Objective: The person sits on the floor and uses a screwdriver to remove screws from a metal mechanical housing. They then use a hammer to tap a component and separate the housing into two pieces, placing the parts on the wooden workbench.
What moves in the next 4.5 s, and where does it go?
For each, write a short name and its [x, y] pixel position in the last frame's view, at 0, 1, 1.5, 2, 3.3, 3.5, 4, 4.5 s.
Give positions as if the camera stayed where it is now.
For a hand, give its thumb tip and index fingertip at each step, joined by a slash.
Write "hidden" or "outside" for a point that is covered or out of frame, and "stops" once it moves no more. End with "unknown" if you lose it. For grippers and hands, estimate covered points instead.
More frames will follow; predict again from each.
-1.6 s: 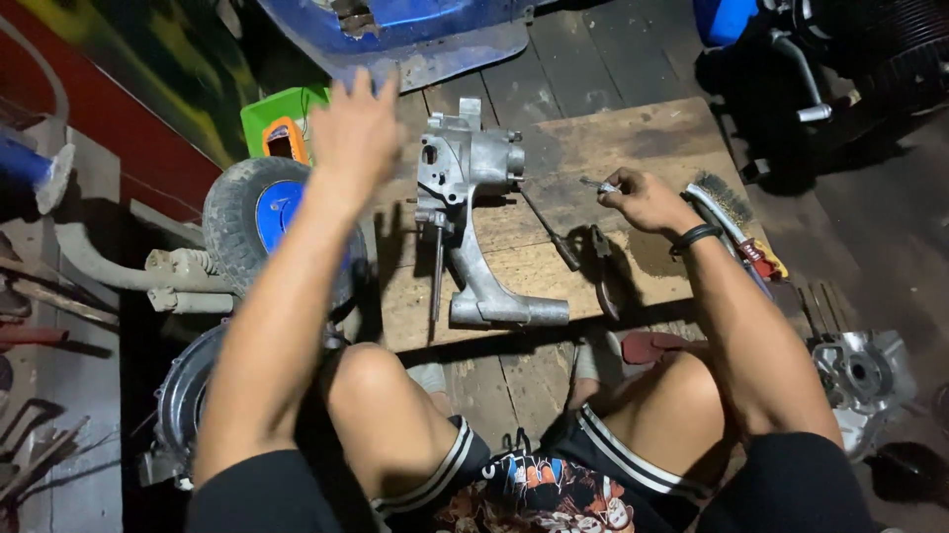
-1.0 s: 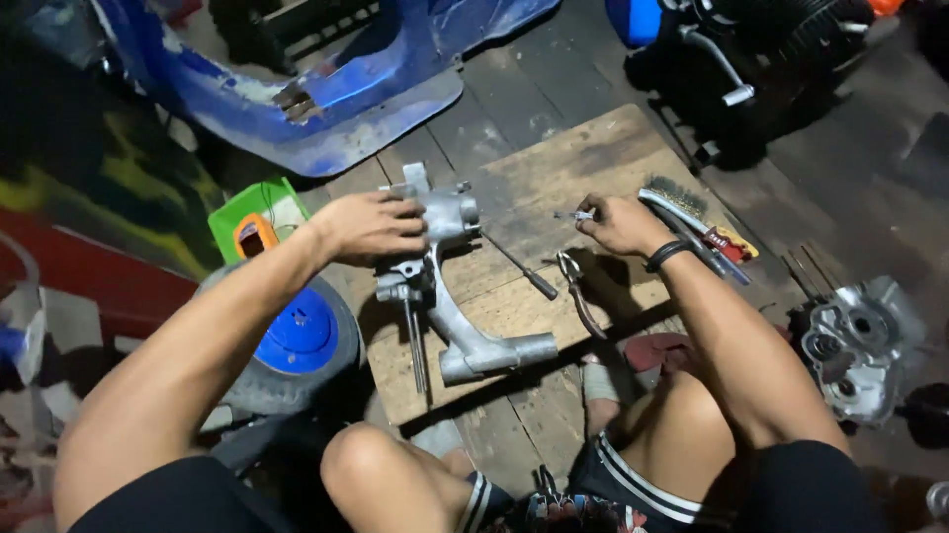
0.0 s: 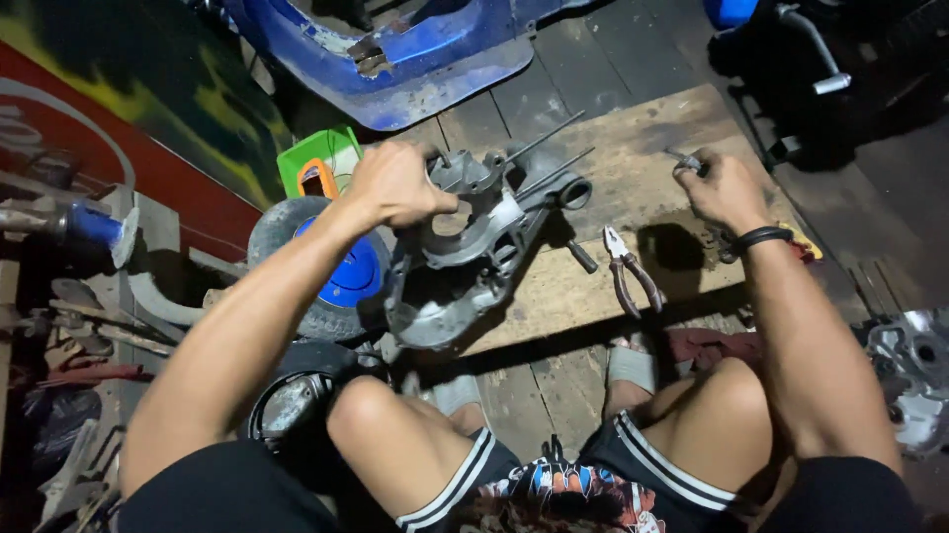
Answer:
silver engine crankcase housing: [467, 237] [436, 228] [411, 216] [408, 223] [388, 207] [390, 207] [388, 209] [389, 201]
small silver metal rod tool: [687, 160] [634, 169] [598, 161] [486, 210] [431, 172] [430, 172] [431, 176] [438, 173]
left hand: [463, 210]/[432, 173] [411, 176]/[392, 156] [375, 169]/[352, 176] [370, 162]/[349, 177] [345, 277]/[333, 246] [346, 277]/[332, 246] [336, 236]/[330, 234] [444, 254]/[446, 223]
right hand: [683, 181]/[691, 179] [647, 189]/[649, 182] [614, 181]/[608, 172] [496, 207]/[497, 185] [439, 190]/[455, 187] [441, 192]/[458, 189] [445, 195]/[465, 194] [438, 191]/[457, 189]

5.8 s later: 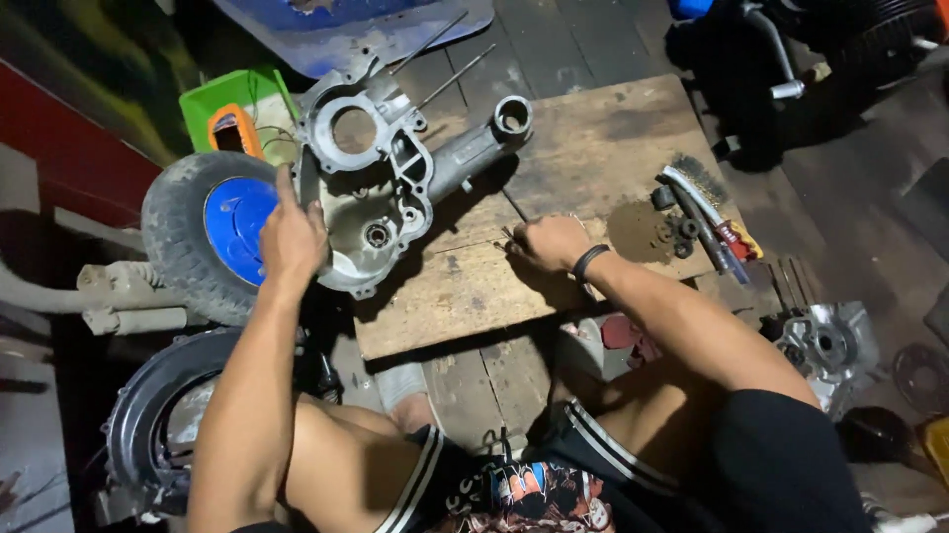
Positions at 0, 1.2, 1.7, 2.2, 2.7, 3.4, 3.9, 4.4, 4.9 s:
dark-handled screwdriver: [516, 207] [545, 219] [565, 180] [496, 172] [499, 181] [587, 202] [645, 225] [587, 198] [580, 201]
small silver metal rod tool: [513, 237] [523, 261] stops
right hand: [520, 253]/[532, 243] [559, 229]/[574, 224] [580, 213]/[568, 193] [507, 178]/[488, 179] [508, 168]/[495, 173] [581, 142]/[573, 147] [635, 120]/[630, 148] [576, 208]/[585, 199] [511, 214]/[520, 205]

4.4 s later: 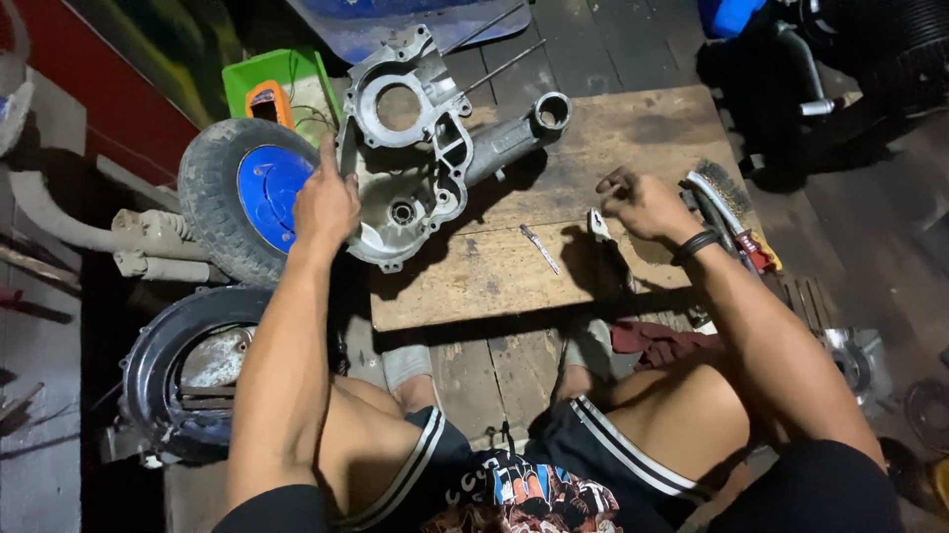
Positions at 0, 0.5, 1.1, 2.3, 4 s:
silver engine crankcase housing: [411, 152] [410, 151] [410, 152] [412, 156] [471, 180]
dark-handled screwdriver: [611, 192] [605, 194] [597, 195] [591, 252] [579, 252]
left hand: [350, 178]/[326, 137] [348, 178]/[322, 136] [348, 179]/[324, 136] [350, 180]/[329, 140] [391, 205]/[395, 164]
right hand: [599, 202]/[607, 195] [536, 199]/[545, 194] [481, 190]/[488, 182] [548, 194]/[549, 183] [598, 156]/[588, 160]

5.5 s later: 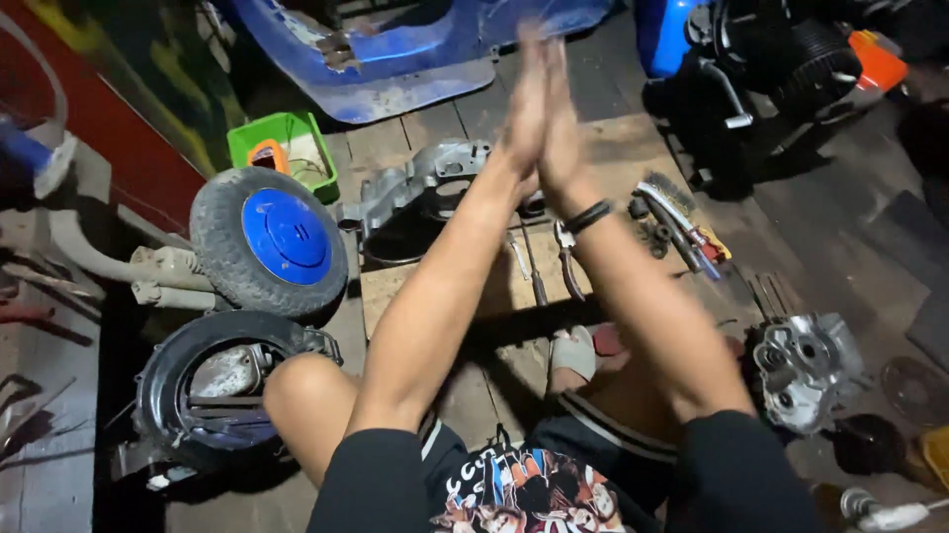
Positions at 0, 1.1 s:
left hand: [541, 58]/[546, 32] [652, 210]/[668, 152]
right hand: [597, 46]/[574, 8] [795, 100]/[720, 75]

